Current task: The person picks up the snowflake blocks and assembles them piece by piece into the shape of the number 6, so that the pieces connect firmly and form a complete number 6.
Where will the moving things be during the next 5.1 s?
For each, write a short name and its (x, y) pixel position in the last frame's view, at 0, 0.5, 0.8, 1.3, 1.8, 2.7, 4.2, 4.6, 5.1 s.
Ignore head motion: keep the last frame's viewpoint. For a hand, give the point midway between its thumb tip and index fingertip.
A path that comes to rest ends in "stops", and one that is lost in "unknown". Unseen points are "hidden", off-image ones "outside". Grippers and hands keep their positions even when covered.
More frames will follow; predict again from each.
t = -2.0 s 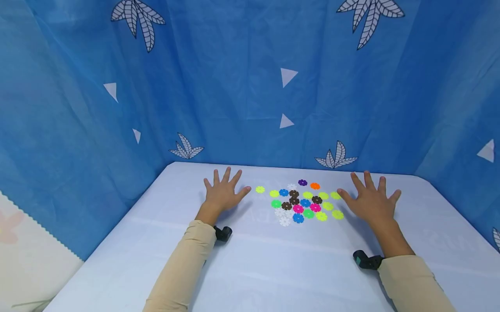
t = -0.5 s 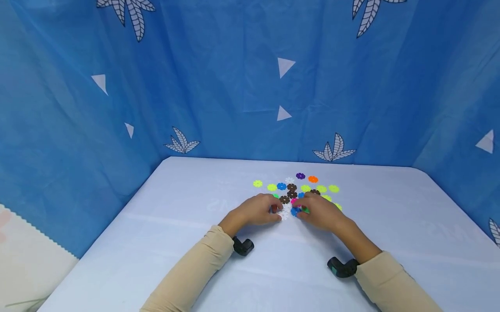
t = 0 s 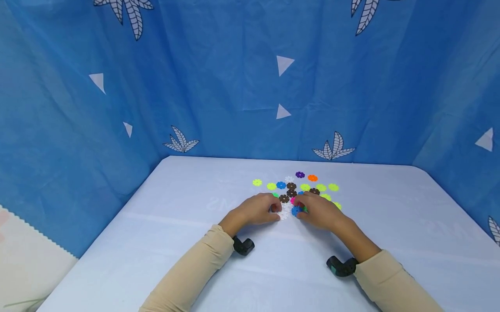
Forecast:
right hand: (296, 215) (296, 216) (294, 215) (294, 216) (292, 218) (292, 220) (316, 204) (321, 211) (319, 213)

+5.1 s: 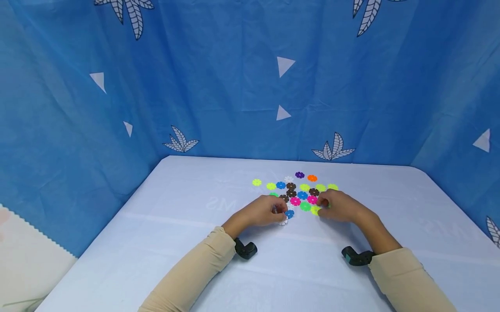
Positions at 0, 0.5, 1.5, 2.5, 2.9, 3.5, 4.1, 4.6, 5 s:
yellow snowflake block: (315, 210) (312, 211) (300, 214) (297, 215) (296, 217) (294, 218) (293, 218) (293, 215) (291, 214)
right hand: (319, 214) (315, 214) (301, 213) (299, 214) (297, 216) (296, 217) (294, 216) (299, 207) (330, 200)

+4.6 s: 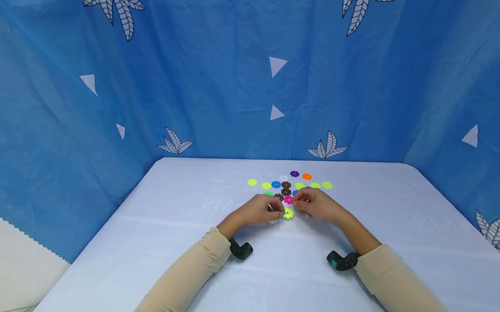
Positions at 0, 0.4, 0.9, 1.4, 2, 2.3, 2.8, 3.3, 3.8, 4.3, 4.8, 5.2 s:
yellow snowflake block: (330, 204) (330, 204) (328, 205) (319, 207) (297, 211) (296, 211) (294, 211) (294, 211) (294, 211) (293, 213) stops
right hand: (294, 205) (324, 197) (333, 208) (321, 207) (302, 212) (301, 212) (300, 213) (299, 215) (298, 216) (296, 215) (296, 215) (298, 207)

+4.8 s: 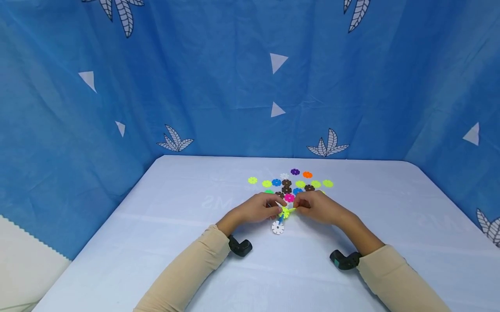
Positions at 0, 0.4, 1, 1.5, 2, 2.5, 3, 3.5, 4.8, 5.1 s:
white snowflake block: (277, 227) (276, 227) (275, 227) (275, 227) (275, 227) (274, 227) (274, 228) (274, 228) (268, 230) (266, 232)
blue snowflake block: (281, 220) (280, 219) (278, 219) (278, 219) (278, 219) (278, 219) (277, 220) (277, 220) (271, 222) (270, 224)
yellow snowflake block: (284, 213) (283, 213) (282, 213) (282, 213) (282, 214) (282, 214) (281, 215) (282, 215) (275, 217) (274, 220)
yellow snowflake block: (291, 210) (290, 210) (289, 210) (289, 209) (289, 210) (289, 211) (288, 211) (288, 211) (282, 213) hidden
green snowflake block: (297, 203) (297, 203) (300, 206) (299, 209) (296, 209) (296, 210) (295, 210) (295, 211) (290, 211) (289, 212)

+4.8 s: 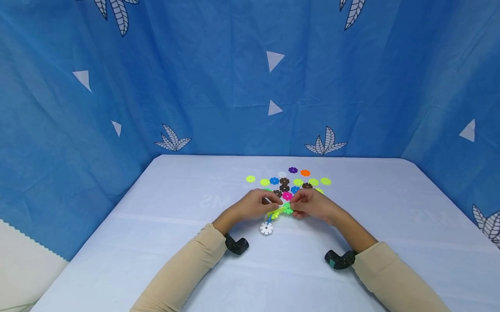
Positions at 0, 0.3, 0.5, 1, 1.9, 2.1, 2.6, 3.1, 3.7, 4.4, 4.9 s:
white snowflake block: (266, 228) (264, 230) (265, 230) (267, 231) (267, 232) (267, 231) (268, 233) (270, 233) (270, 233) (271, 233) (277, 240)
blue snowflake block: (270, 220) (268, 222) (268, 222) (268, 224) (268, 224) (268, 224) (269, 225) (270, 225) (270, 224) (271, 225) (275, 231)
pink snowflake block: (306, 197) (306, 197) (306, 197) (306, 197) (304, 206) (299, 208) (293, 210) stops
right hand: (291, 207) (290, 208) (290, 208) (311, 197) (306, 205) (302, 208) (296, 212) (296, 212) (294, 212) stops

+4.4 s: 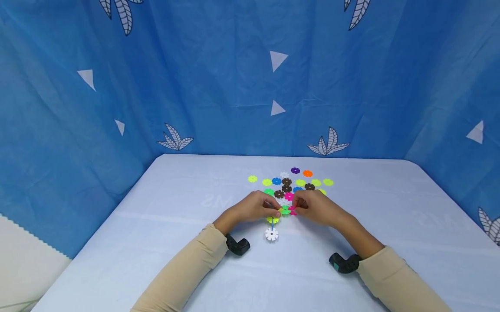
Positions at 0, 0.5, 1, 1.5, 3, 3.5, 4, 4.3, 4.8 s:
white snowflake block: (272, 234) (278, 240) (275, 244) stops
blue snowflake block: (273, 225) (277, 232) (273, 234) stops
yellow snowflake block: (323, 192) (323, 192) (323, 192) (323, 192) (298, 212) stops
right hand: (294, 212) (294, 212) (292, 214) (318, 198) (300, 210) stops

